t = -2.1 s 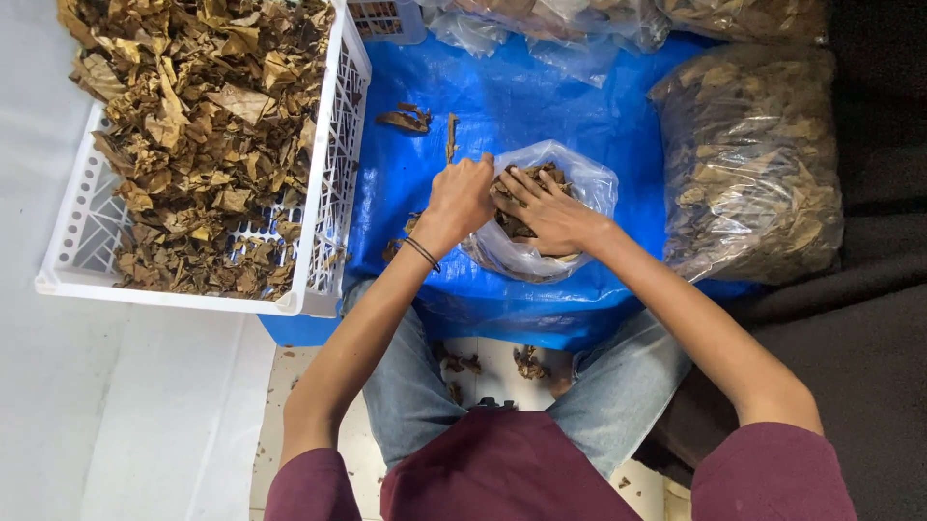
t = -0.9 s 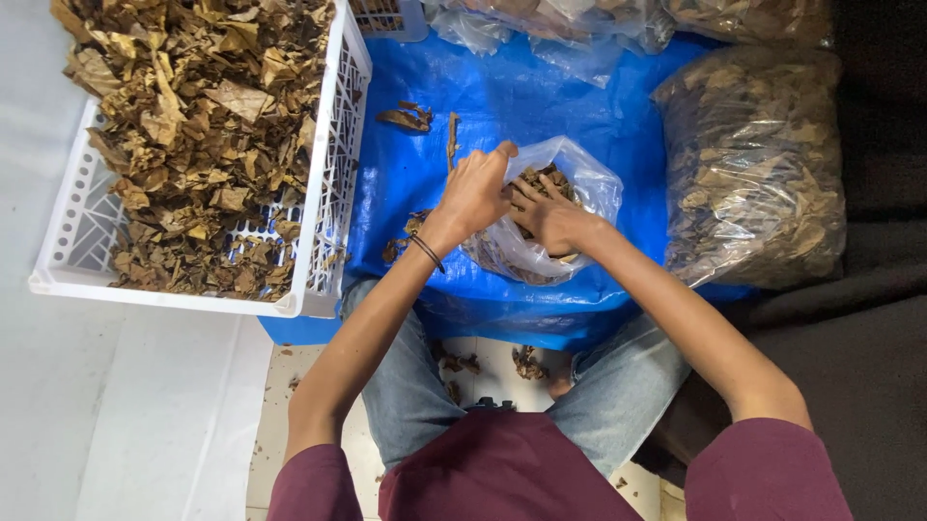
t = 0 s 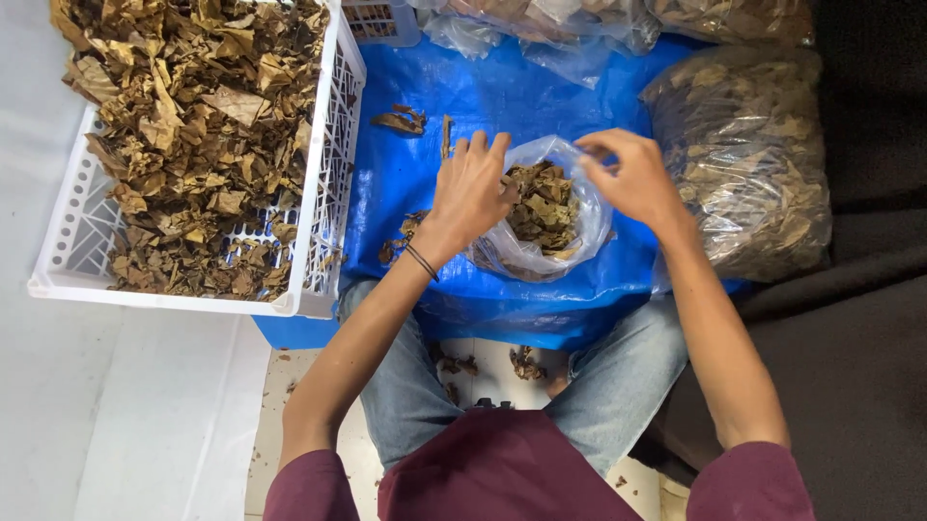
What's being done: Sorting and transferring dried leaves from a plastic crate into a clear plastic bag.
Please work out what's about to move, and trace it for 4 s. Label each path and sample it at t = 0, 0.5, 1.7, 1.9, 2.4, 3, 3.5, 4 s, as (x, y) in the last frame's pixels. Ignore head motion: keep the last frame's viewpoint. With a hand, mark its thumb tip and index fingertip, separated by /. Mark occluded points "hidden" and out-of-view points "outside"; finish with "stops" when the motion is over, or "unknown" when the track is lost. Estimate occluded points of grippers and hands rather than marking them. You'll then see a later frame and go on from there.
left hand: (504, 185)/(502, 140) (577, 244)/(567, 217) (578, 248)/(579, 215) (544, 242)/(566, 203) (253, 227)/(253, 190) (180, 274)/(156, 243) (200, 292)/(189, 278) (202, 296)/(192, 291)
right hand: (583, 162)/(577, 143) (614, 196)/(616, 163) (611, 184)/(612, 154) (605, 172)/(613, 144) (396, 200)/(379, 179) (205, 246)/(188, 236) (221, 261)/(195, 253) (216, 305)/(203, 286)

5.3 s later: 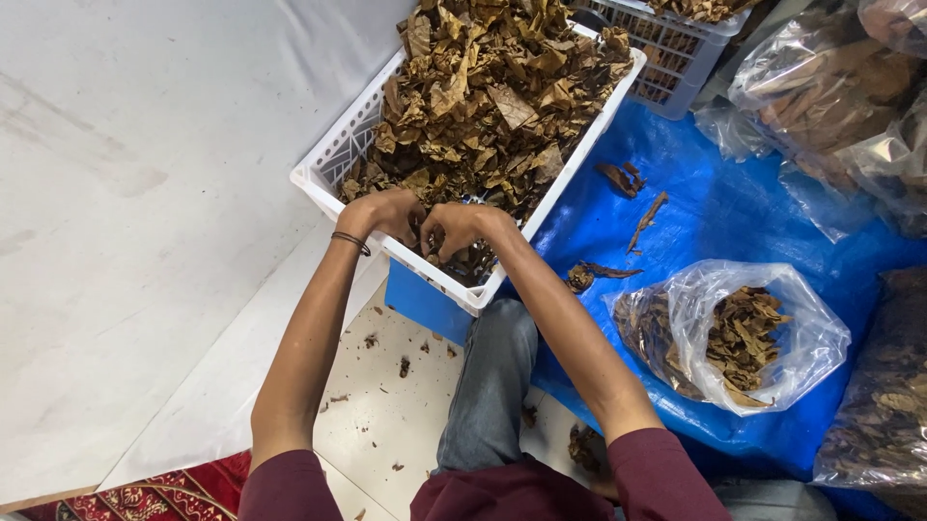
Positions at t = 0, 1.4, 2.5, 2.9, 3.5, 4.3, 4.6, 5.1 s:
handful of dried brown leaves: (424, 232) (435, 207) (764, 235) (905, 320) (872, 349) (838, 378) (835, 386) (831, 368)
left hand: (412, 248)/(416, 233) (430, 218)/(439, 200) (688, 242)/(725, 228) (863, 329)/(904, 317) (835, 362)/(862, 346) (818, 415)/(839, 392) (836, 409)/(848, 392) (819, 375)/(851, 352)
right hand: (441, 263)/(425, 254) (457, 237)/(441, 232) (786, 267)/(780, 234) (905, 349)/(916, 312) (868, 364)/(880, 331) (866, 367)/(867, 326) (858, 364)/(863, 318) (888, 348)/(902, 315)

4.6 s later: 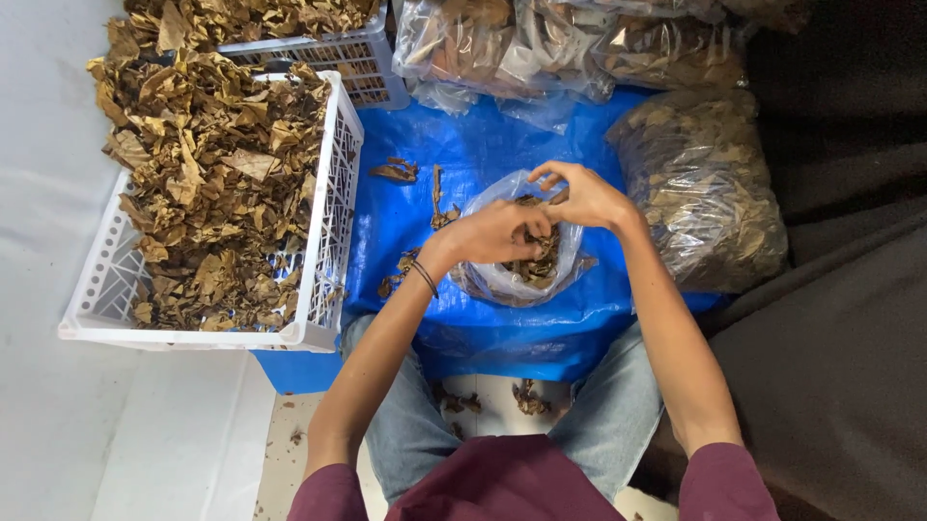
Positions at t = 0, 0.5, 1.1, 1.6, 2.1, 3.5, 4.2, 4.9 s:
left hand: (539, 251)/(547, 234) (526, 235)/(533, 207) (541, 261)/(555, 232) (537, 262)/(552, 247) (535, 266)/(538, 219) (332, 236)/(327, 205) (230, 350)/(230, 311) (234, 349)/(242, 319)
right hand: (542, 211)/(529, 179) (560, 188)/(548, 162) (572, 214)/(564, 185) (575, 215)/(568, 190) (574, 211)/(567, 187) (389, 191)/(379, 169) (284, 333)/(271, 309) (296, 330)/(279, 330)

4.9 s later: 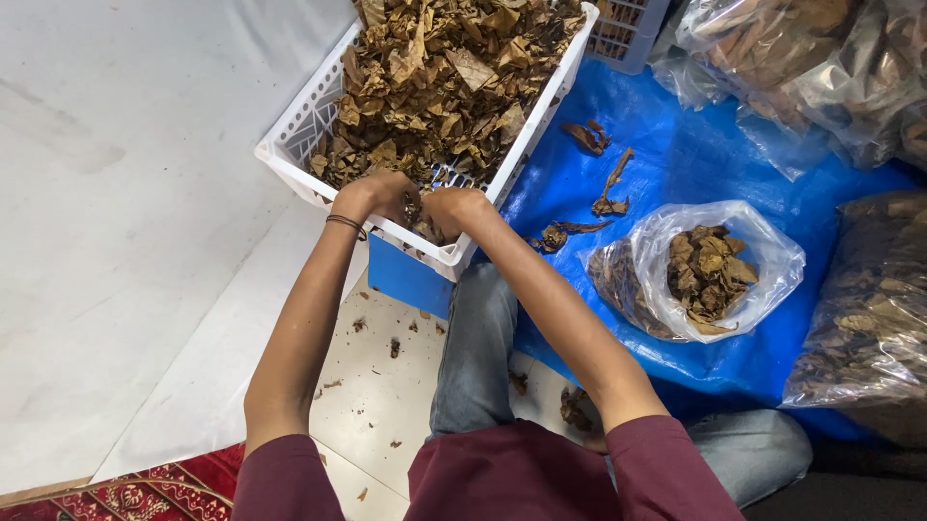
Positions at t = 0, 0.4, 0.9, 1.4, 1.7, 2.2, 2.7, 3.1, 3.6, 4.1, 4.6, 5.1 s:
handful of dried brown leaves: hidden (414, 207) (417, 209) (423, 204) (423, 189) (456, 166) (640, 186) (813, 257) (816, 271) (797, 279) hidden hidden
left hand: (402, 232)/(416, 206) (400, 231)/(414, 199) (403, 232)/(404, 212) (399, 223)/(400, 209) (409, 205)/(420, 196) (421, 195)/(431, 173) (577, 201)/(592, 184) (770, 265)/(782, 253) (778, 280)/(791, 268) (777, 283)/(776, 274) (789, 297)/(815, 266) (738, 325)/(758, 291)
right hand: (451, 242)/(434, 232) (448, 234)/(436, 232) (436, 228)/(421, 226) (431, 216)/(416, 212) (440, 200)/(425, 195) (479, 170)/(465, 156) (658, 184)/(652, 162) (840, 261)/(846, 242) (842, 278)/(844, 263) (816, 290)/(839, 251) (851, 288)/(869, 267) (826, 310)/(833, 279)

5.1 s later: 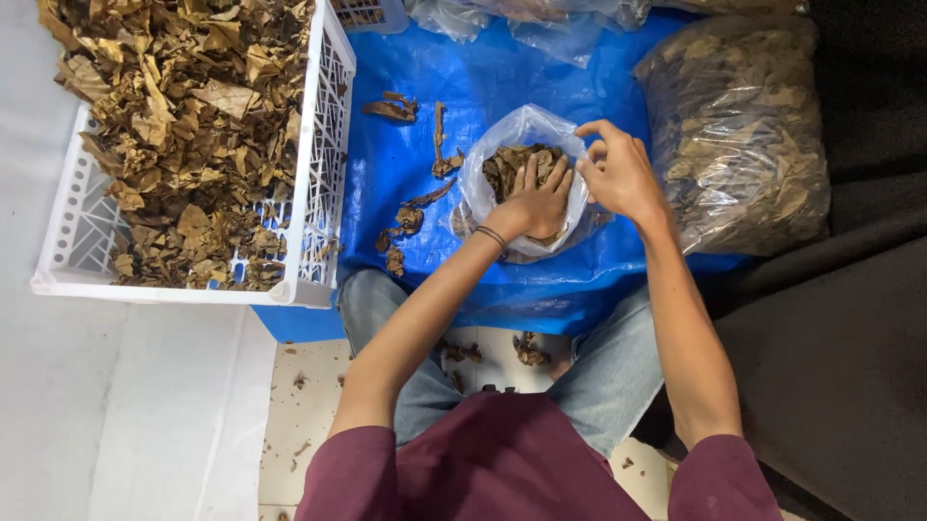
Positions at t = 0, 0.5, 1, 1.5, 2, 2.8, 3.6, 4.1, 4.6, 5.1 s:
left hand: (564, 211)/(567, 172) (570, 207)/(577, 173) (565, 199)/(571, 202) (572, 203)/(573, 202) (571, 191)/(570, 185) (544, 220)/(562, 175) (545, 214)/(565, 180) (326, 169)/(334, 147) (187, 250)/(181, 230) (207, 294)/(193, 256)
right hand: (586, 165)/(577, 136) (591, 164)/(584, 132) (599, 163)/(592, 131) (601, 164)/(592, 131) (598, 164)/(593, 131) (586, 170)/(588, 138) (577, 161)/(580, 129) (371, 152)/(358, 134) (230, 214)/(212, 204) (271, 292)/(234, 284)

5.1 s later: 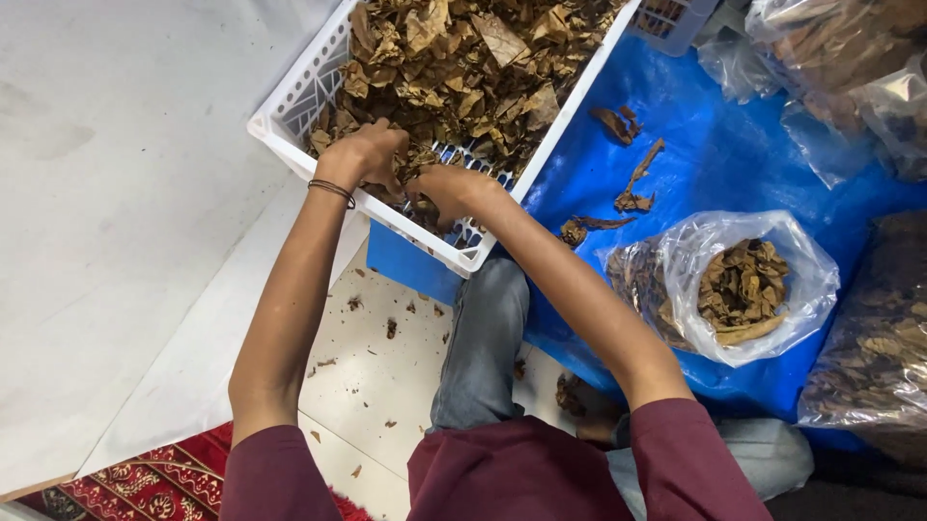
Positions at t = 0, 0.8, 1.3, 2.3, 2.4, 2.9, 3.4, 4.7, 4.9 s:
handful of dried brown leaves: hidden hidden (425, 169) (454, 147) (455, 151) (445, 157) (462, 137) (821, 273) (825, 279)
left hand: (398, 199)/(401, 155) (375, 183)/(404, 145) (377, 158)/(390, 144) (400, 163)/(406, 148) (407, 164)/(407, 148) (409, 196)/(418, 166) (428, 158)/(428, 154) (779, 269)/(790, 267) (785, 273)/(793, 272)
right hand: (446, 228)/(417, 201) (427, 204)/(423, 213) (448, 193)/(443, 194) (484, 170)/(478, 166) (483, 174)/(480, 171) (469, 172)/(465, 174) (490, 152)/(483, 151) (841, 305)/(838, 279) (847, 306)/(840, 279)

